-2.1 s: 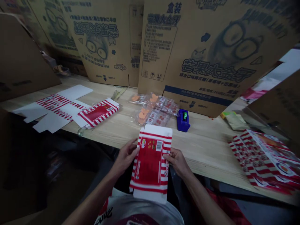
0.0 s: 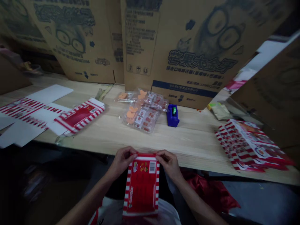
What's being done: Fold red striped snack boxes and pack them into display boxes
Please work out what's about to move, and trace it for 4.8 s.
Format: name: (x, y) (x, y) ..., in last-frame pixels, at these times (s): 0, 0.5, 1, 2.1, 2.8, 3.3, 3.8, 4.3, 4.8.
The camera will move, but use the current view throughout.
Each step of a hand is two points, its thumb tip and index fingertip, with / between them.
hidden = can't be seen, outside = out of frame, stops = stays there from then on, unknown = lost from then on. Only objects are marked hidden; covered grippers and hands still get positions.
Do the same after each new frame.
red striped snack box: (142, 186) (143, 169) hidden (136, 181) (128, 161) (125, 152) (115, 154) (123, 148) (127, 150)
clear plastic candy packet: (140, 117) (140, 117) (140, 117) (140, 117) (140, 117) (140, 117) (138, 122) (163, 146) (159, 146)
left hand: (138, 157)/(135, 159) (139, 154)/(137, 153) unknown
right hand: (155, 158)/(156, 159) (178, 116)/(177, 119) (176, 118)/(174, 121) (156, 166)/(148, 163) (203, 96)/(226, 75) (167, 99)/(167, 98) (137, 108)/(137, 109) (157, 130)/(151, 127) (165, 131)/(163, 128)

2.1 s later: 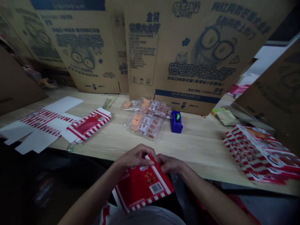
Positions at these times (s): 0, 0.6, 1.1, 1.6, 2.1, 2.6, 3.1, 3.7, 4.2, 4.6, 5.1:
red striped snack box: (142, 186) (134, 166) (131, 157) (120, 159) (128, 153) (133, 155) (137, 164) (148, 185) (149, 188) (148, 190) (147, 190)
clear plastic candy packet: (145, 125) (145, 125) (145, 125) (143, 128) (168, 152) (164, 152) hidden hidden hidden hidden hidden
right hand: (161, 171)/(153, 169) (204, 103)/(225, 83) (170, 106)/(170, 105) (142, 114)/(141, 115) (161, 135)/(156, 132) (169, 137)/(167, 134) (158, 163)/(161, 151) (163, 166)/(164, 154) (161, 165)/(162, 168) (158, 164)/(158, 165) (156, 163)/(158, 164)

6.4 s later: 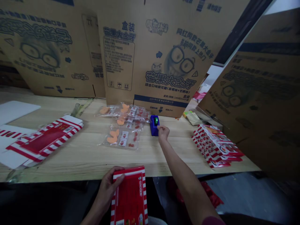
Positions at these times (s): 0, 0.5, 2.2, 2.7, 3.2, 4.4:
red striped snack box: (129, 197) (116, 192) (227, 124) (223, 138) stops
red striped snack box: (45, 139) (45, 139) hidden hidden (128, 162) (127, 199)
left hand: (124, 174)/(123, 171) (123, 161)/(121, 158) unknown

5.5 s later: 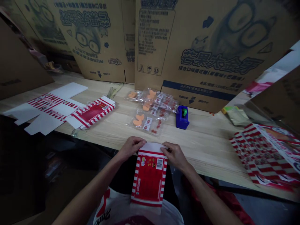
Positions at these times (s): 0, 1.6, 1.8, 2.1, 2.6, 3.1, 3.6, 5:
red striped snack box: (150, 176) (151, 177) (151, 173) (149, 165) (131, 162) (131, 171) (125, 172) (128, 139)
clear plastic candy packet: (147, 123) (147, 123) (147, 123) (147, 123) (147, 123) (147, 123) (147, 123) (167, 149)
left hand: (147, 142)/(145, 150) (147, 150)/(146, 149) (147, 148)/(148, 147) (143, 140)/(143, 138) (143, 133)/(140, 135) (148, 143)/(145, 144) (131, 144)/(132, 143) (132, 154)/(136, 128)
right hand: (162, 149)/(160, 150) (173, 143)/(171, 140) (190, 114)/(188, 119) (187, 114)/(185, 118) (182, 125)/(180, 130) (147, 149)/(155, 150) (140, 146)/(142, 146) (158, 134)/(152, 132)

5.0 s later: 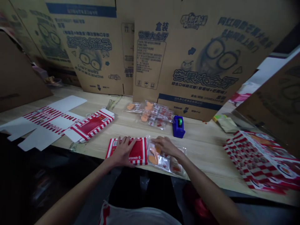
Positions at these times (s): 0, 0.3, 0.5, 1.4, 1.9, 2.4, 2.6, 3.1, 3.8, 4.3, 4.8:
red striped snack box: (127, 151) (131, 153) (131, 153) (147, 190) (143, 196) (142, 196) (142, 194) (144, 193) (144, 194) (143, 180) (135, 176)
clear plastic candy packet: (166, 159) (159, 150) (163, 148) hidden hidden hidden hidden hidden hidden hidden hidden
left hand: (133, 166)/(136, 139) (137, 169)/(138, 142) (140, 169)/(139, 142) (144, 171)/(142, 157) (138, 165)/(135, 160) (134, 166)/(134, 165) (133, 164)/(131, 166) (134, 165)/(137, 163) (144, 163)/(141, 158) (145, 157)/(140, 154) (142, 149)/(139, 147)
right hand: (157, 144)/(151, 143) (165, 142)/(163, 139) (174, 144)/(173, 141) (162, 167)/(161, 162) (153, 166)/(154, 163) (150, 164)/(151, 164) (149, 162)/(152, 166) (150, 160)/(153, 164) (159, 161)/(158, 163) (181, 124)/(181, 129) unknown

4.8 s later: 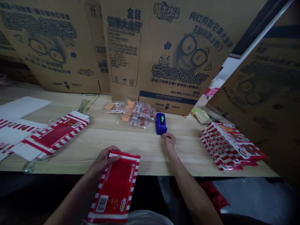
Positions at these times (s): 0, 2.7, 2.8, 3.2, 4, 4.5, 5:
red striped snack box: (115, 186) (236, 139) stops
red striped snack box: (55, 134) hidden (73, 113) (125, 151) (132, 189) (132, 193) (133, 198)

